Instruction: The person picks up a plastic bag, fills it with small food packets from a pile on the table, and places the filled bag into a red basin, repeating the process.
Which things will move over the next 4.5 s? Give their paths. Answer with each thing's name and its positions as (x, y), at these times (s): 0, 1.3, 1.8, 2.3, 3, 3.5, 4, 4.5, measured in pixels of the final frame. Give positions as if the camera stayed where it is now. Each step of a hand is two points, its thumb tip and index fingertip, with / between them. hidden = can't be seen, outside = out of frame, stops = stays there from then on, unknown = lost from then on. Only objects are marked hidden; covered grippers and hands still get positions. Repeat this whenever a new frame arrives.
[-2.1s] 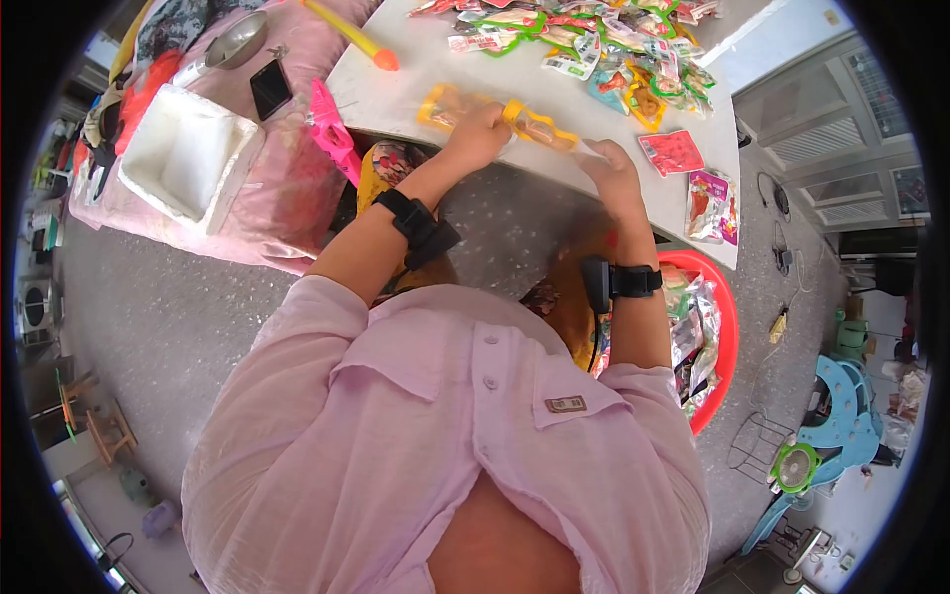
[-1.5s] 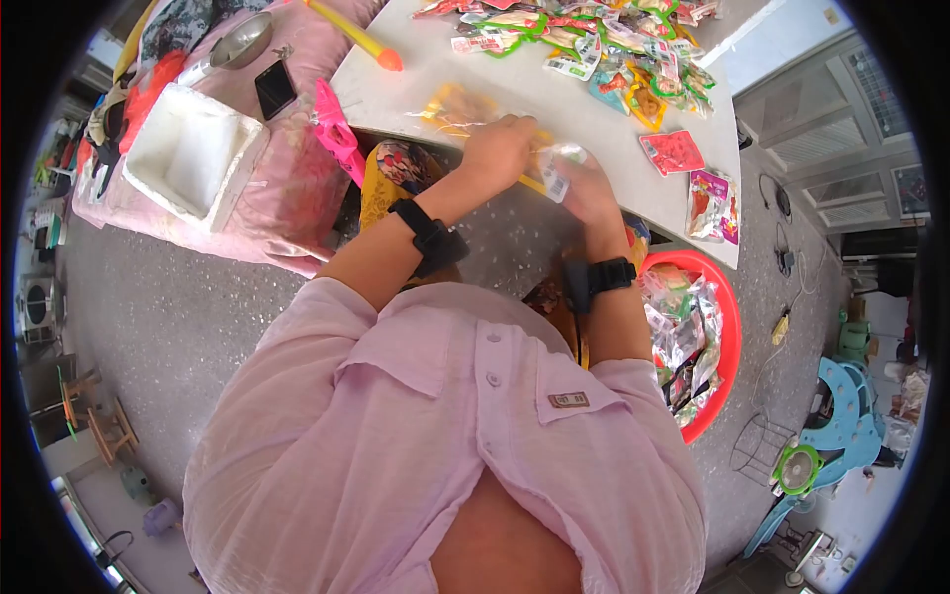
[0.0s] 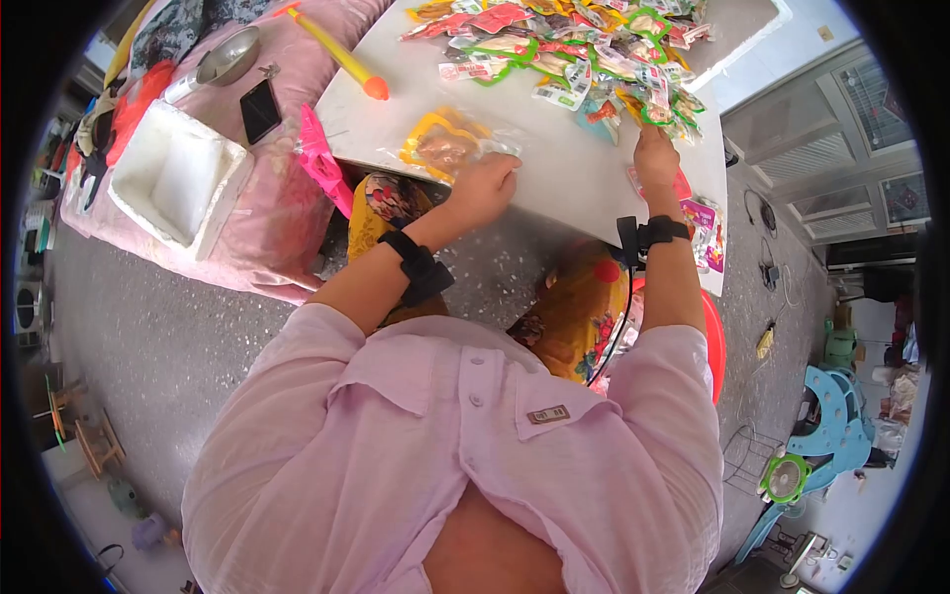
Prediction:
clear plastic bag: (450, 147) (461, 154) (460, 149) (463, 150) (455, 150) (461, 149) (501, 141) (543, 213)
yellow food packet: (637, 113) (587, 217) (574, 205) (525, 169) (462, 144) (465, 143) hidden hidden
left hand: (511, 174)/(513, 163) (544, 219)/(537, 203) (508, 179)/(502, 178) (515, 188)/(509, 184) (499, 205)/(501, 195) (471, 218)/(478, 207) (454, 114)/(456, 107) (510, 170)/(515, 172)
right hand: (645, 137)/(645, 127) (603, 234)/(606, 215) (588, 214)/(589, 205) (553, 171)/(548, 162) (511, 182)/(511, 178) (543, 184)/(551, 164) (551, 136)/(554, 130) (591, 227)/(591, 215)

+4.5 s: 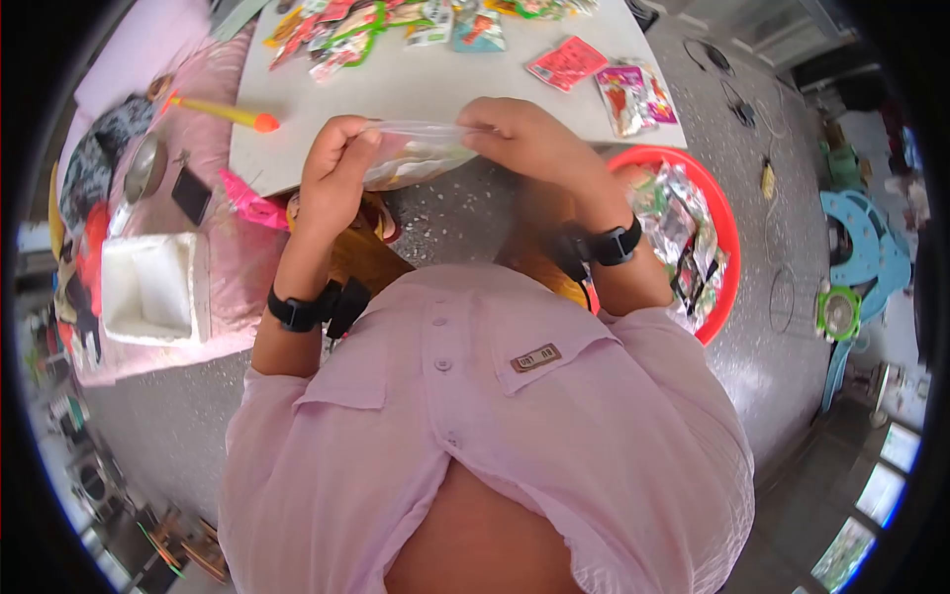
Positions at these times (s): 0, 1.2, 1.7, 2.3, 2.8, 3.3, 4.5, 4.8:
clear plastic bag: (419, 151) (654, 249) (626, 232) hidden hidden hidden hidden hidden
clear plastic bag: hidden hidden hidden hidden hidden (158, 287) (354, 127) (351, 131)
left hand: (369, 134)/(376, 132) (402, 216)/(404, 216) (397, 219)/(399, 219) (353, 203)/(355, 200) (180, 290)/(160, 292) (177, 297)/(178, 299) (408, 153)/(403, 155) (413, 148)/(411, 151)
right hand: (472, 139)/(470, 128) (676, 244)/(677, 247) (644, 249)/(643, 246) (589, 182)/(593, 174) (523, 180)/(523, 169) (524, 180)/(523, 171) (423, 131)/(425, 119) (422, 129)/(419, 124)

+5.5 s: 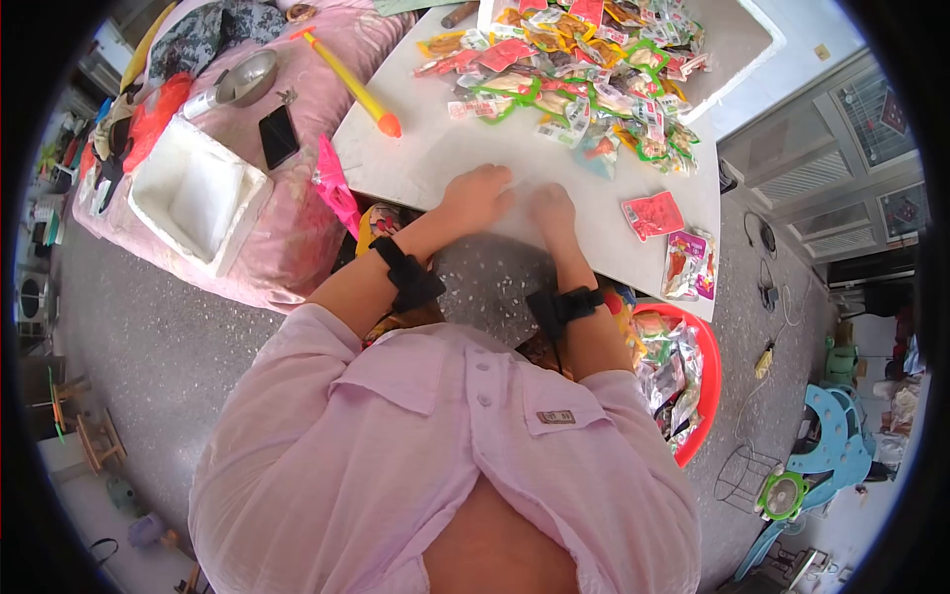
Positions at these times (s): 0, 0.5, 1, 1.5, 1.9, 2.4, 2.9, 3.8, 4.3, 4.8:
clear plastic bag: (482, 166) (519, 174) (506, 188) (462, 173) (447, 167) (442, 170) (445, 182) (452, 183) (455, 182) (462, 189)
green food packet with pink label: (482, 107) (508, 93) (516, 137) (498, 162) stops
green food packet: hidden hidden hidden (540, 117) (540, 117) (540, 117) (557, 169) (587, 218) (587, 226) (579, 251)
left hand: (507, 192)/(503, 180) (498, 100)/(503, 77) (515, 143)/(526, 126) (502, 218)/(495, 197) (472, 187)/(470, 183) (471, 199)/(468, 194) (500, 214)/(497, 210) (508, 223)/(504, 219) (514, 226)/(510, 223) (524, 224)/(522, 218)
right hand: (540, 192)/(538, 196) (544, 201)/(541, 198) (535, 202)/(532, 201) (509, 202)/(502, 203) (528, 171)/(532, 158) (501, 141)/(506, 132) (590, 192)/(598, 183) (617, 238)/(625, 229) (610, 237)/(613, 224) (611, 249)/(605, 232)

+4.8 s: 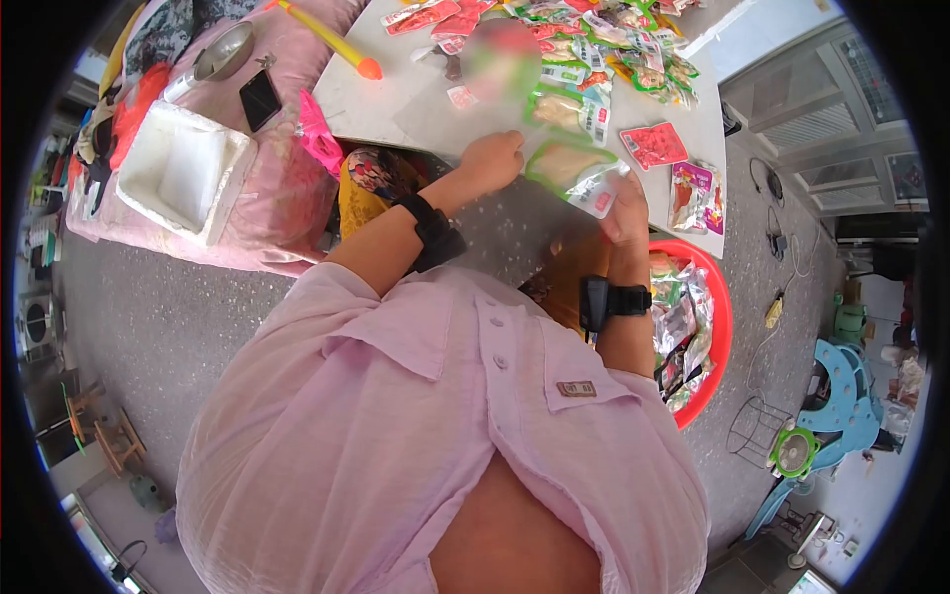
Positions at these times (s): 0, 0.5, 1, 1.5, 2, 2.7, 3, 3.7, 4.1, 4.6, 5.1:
clear plastic bag: (448, 122) (454, 123) (456, 131) (459, 136) (455, 134) (454, 136) (457, 137) (460, 138) (457, 126) (444, 118) (439, 117)
green food packet: (576, 174) (564, 165) (548, 160) (493, 133) (472, 130) (464, 130) (465, 129) (449, 121) hidden hidden hidden
green food packet: (567, 111) (567, 111) (567, 111) (567, 111) (561, 109) (569, 156) (560, 172) (479, 146) (461, 124) (441, 115) (435, 115)
right hand: (611, 174)/(603, 156) (594, 166)/(584, 144) (572, 161)/(569, 152) (528, 144)/(526, 143) (574, 125)/(588, 102) (608, 159)/(604, 148) (591, 172)/(587, 164) (528, 167)/(526, 169) (517, 150)/(513, 151) (618, 137)/(617, 133) (595, 63)/(597, 66)

